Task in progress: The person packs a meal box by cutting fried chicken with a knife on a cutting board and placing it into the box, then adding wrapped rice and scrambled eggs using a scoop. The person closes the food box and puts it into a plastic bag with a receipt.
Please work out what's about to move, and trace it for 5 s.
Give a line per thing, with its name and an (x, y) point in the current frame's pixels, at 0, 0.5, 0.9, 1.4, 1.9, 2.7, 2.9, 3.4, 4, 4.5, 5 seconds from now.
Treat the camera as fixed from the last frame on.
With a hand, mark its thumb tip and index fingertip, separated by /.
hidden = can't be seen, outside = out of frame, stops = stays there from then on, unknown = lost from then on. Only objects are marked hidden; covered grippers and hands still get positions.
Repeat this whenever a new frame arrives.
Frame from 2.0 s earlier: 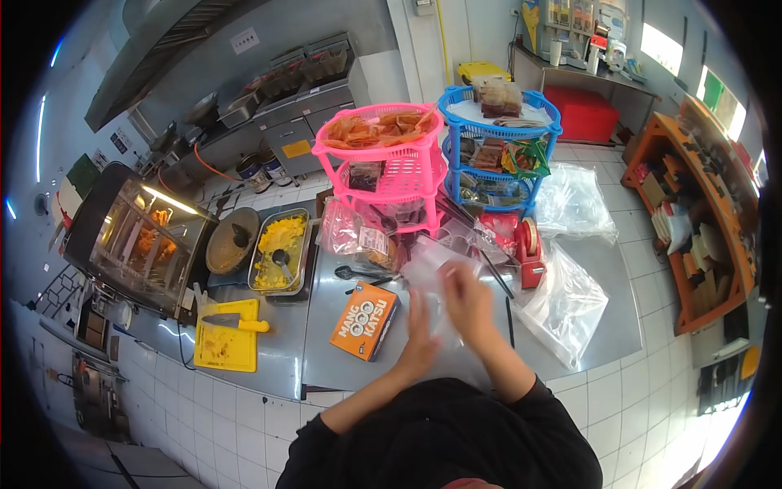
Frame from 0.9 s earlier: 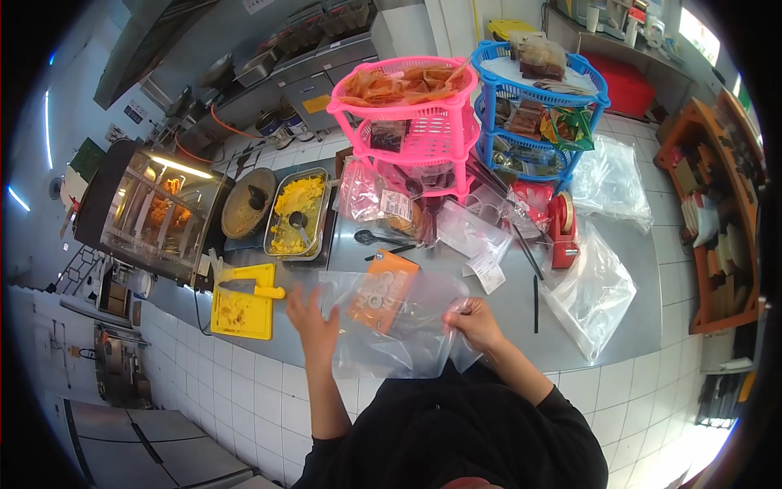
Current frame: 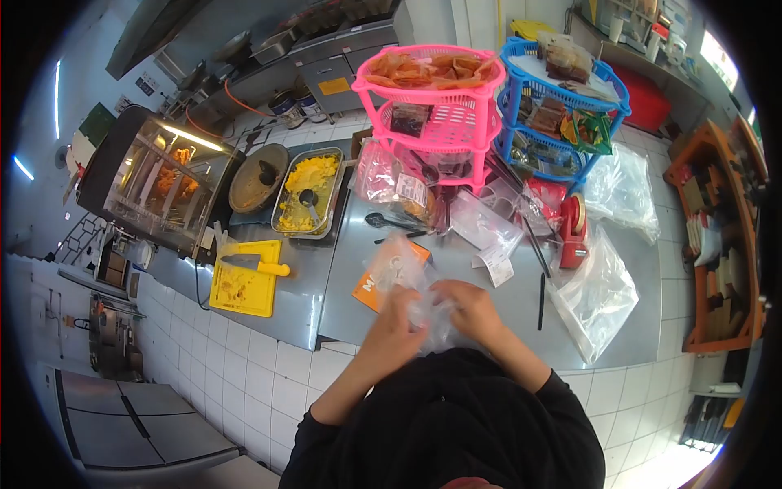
orange Mang Katsu food box: (385, 275) (385, 275) (385, 275) (385, 275) (385, 275) (381, 278) (374, 277) (333, 238) (337, 312) (356, 309) (358, 298)
clear plastic bag: (413, 293) (446, 340) (415, 304) (393, 343) (377, 318) (329, 328) (318, 333) (325, 312) (315, 307) (330, 305) (335, 310)
left hand: (414, 313)/(403, 291) (426, 308)/(420, 294) (353, 289)/(353, 285) (311, 384)/(337, 359) (337, 363)/(346, 342) (295, 337)/(290, 333) (278, 338)/(276, 330) (296, 345)/(302, 342) (253, 332)/(263, 333) (272, 311)/(279, 314) (289, 332)/(291, 339)
right hand: (451, 300)/(447, 285) (454, 317)/(459, 277) (483, 338)/(472, 313) (414, 355)/(407, 343) (386, 297)/(377, 291) (409, 285)/(363, 273) (386, 287)/(349, 271) (349, 267)/(318, 220) (351, 333)/(306, 298) (353, 328)/(324, 299) (376, 321)/(341, 288)

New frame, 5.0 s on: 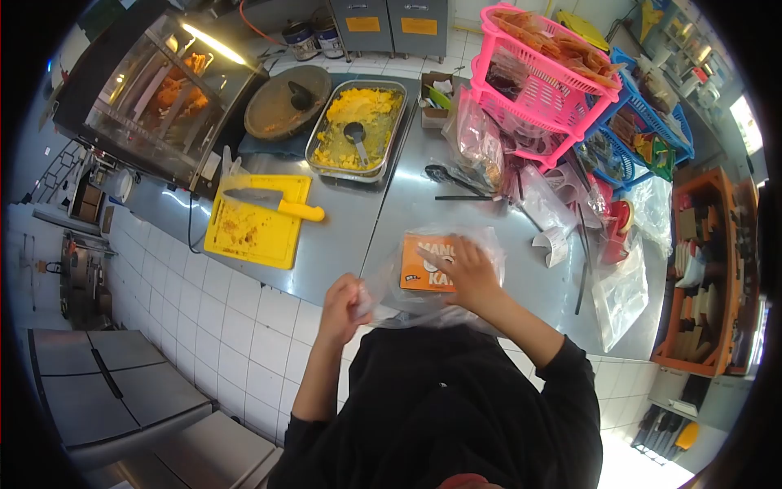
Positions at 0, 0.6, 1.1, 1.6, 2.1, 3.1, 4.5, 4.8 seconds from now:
orange Mang Katsu food box: (437, 263) (433, 257) (450, 265) (412, 302) (426, 303) (429, 280) (439, 260) (444, 258)
clear plastic bag: (430, 279) (417, 267) (451, 276) (437, 313) (446, 316) (426, 276) (408, 274) (427, 265)
black plastic spoon: (448, 178) (448, 178) (448, 178) (448, 178) (448, 178) (429, 256) hidden hidden
left hand: (364, 304)/(361, 312) (360, 278)/(357, 259) (406, 316)/(389, 256) (351, 366)/(351, 308) (383, 370)/(401, 339) (360, 284)/(346, 235) (423, 271)/(420, 244) (430, 259)/(423, 234)
right hand: (449, 290)/(426, 250) (441, 283)/(405, 240) (436, 299)/(415, 258) (521, 330)/(520, 304) (495, 191)/(493, 186) (442, 266)/(448, 267) (410, 274)/(404, 255) (386, 293)/(375, 273)

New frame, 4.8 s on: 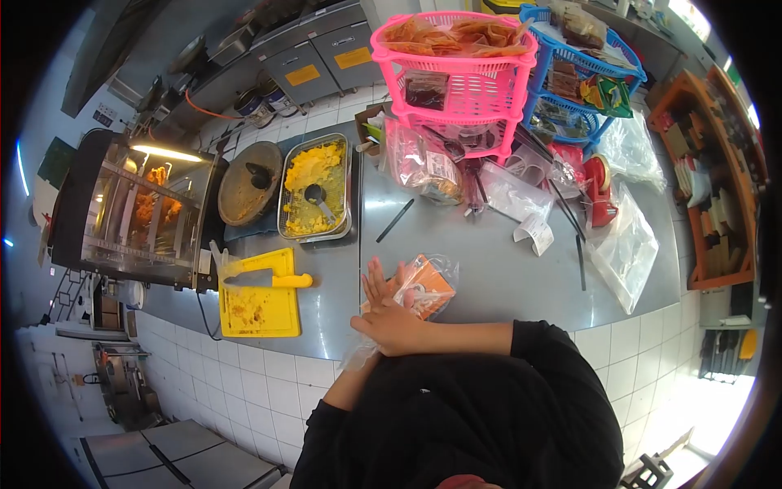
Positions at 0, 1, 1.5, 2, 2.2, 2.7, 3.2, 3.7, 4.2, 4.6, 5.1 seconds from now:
orange Mang Katsu food box: (423, 289) (415, 315) (397, 301) (419, 290) (419, 291) (416, 290) (421, 299) (417, 297) (417, 298) (416, 298) (422, 293)
clear plastic bag: (409, 300) (399, 303) (394, 300) (437, 304) (437, 305) (437, 307) (417, 289) (400, 281) (395, 287) (395, 288) (415, 309)
left hand: (413, 292)/(399, 271) (386, 291)/(383, 268) (378, 287)/(368, 282) (427, 317)/(420, 295) (432, 322)/(424, 295) (435, 331)/(428, 299) (415, 301)/(411, 286) (409, 292)/(400, 277) (407, 292)/(398, 278) (408, 294)/(400, 282) (407, 304)/(408, 303)
right hand: (378, 337)/(362, 323) (437, 281)/(402, 288) (522, 172)/(524, 174) (522, 179)/(524, 177) (481, 232)/(482, 228) (436, 287)/(434, 282) (432, 303)/(428, 293) (418, 314)/(406, 307) (418, 297)/(424, 281) (418, 295)/(429, 285) (435, 276)/(435, 274)

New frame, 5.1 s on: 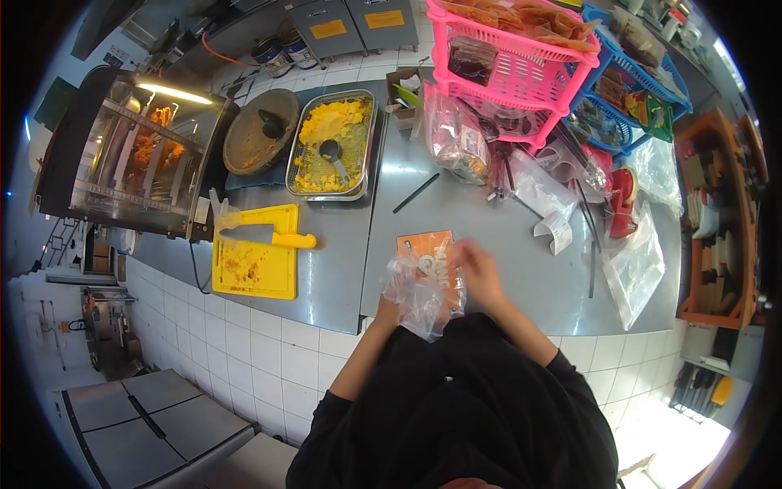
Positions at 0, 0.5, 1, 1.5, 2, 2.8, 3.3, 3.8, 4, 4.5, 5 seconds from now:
orange Mang Katsu food box: (430, 271) (431, 274) (429, 272) (425, 267) (434, 282) (434, 282) (434, 282) (434, 282) (434, 282) (434, 282) (494, 289)
clear plastic bag: (422, 287) (417, 274) (417, 269) (412, 265) (423, 274) (423, 274) (423, 274) (423, 274) (423, 274) (423, 274) (501, 290)
white paper receipt: (555, 232) (555, 232) (555, 232) (555, 232) (555, 232) (606, 275) (617, 288) (562, 281) (451, 310) (446, 305) (491, 316)
strip of clear tape: hidden hidden hidden hidden hidden hidden (622, 296) (585, 286) (462, 314) (444, 305) hidden
left hand: (415, 282)/(415, 280) (418, 282)/(415, 263) (417, 278)/(409, 254) (415, 256)/(396, 243) (563, 263)/(550, 247) (622, 278)/(621, 271) (631, 238)/(623, 244) (544, 244)/(549, 244) (400, 316)/(408, 308) (408, 313)/(392, 304) (516, 291)/(524, 269)
right hand: (454, 259)/(454, 257) (449, 288)/(445, 279) (444, 281)/(451, 275) (435, 299)/(442, 294) (628, 280)/(633, 277) (648, 298)/(642, 300) (615, 334)/(607, 340) (605, 308)/(601, 316) (522, 302)/(526, 307) (476, 296)/(484, 301) (519, 317)/(514, 314)

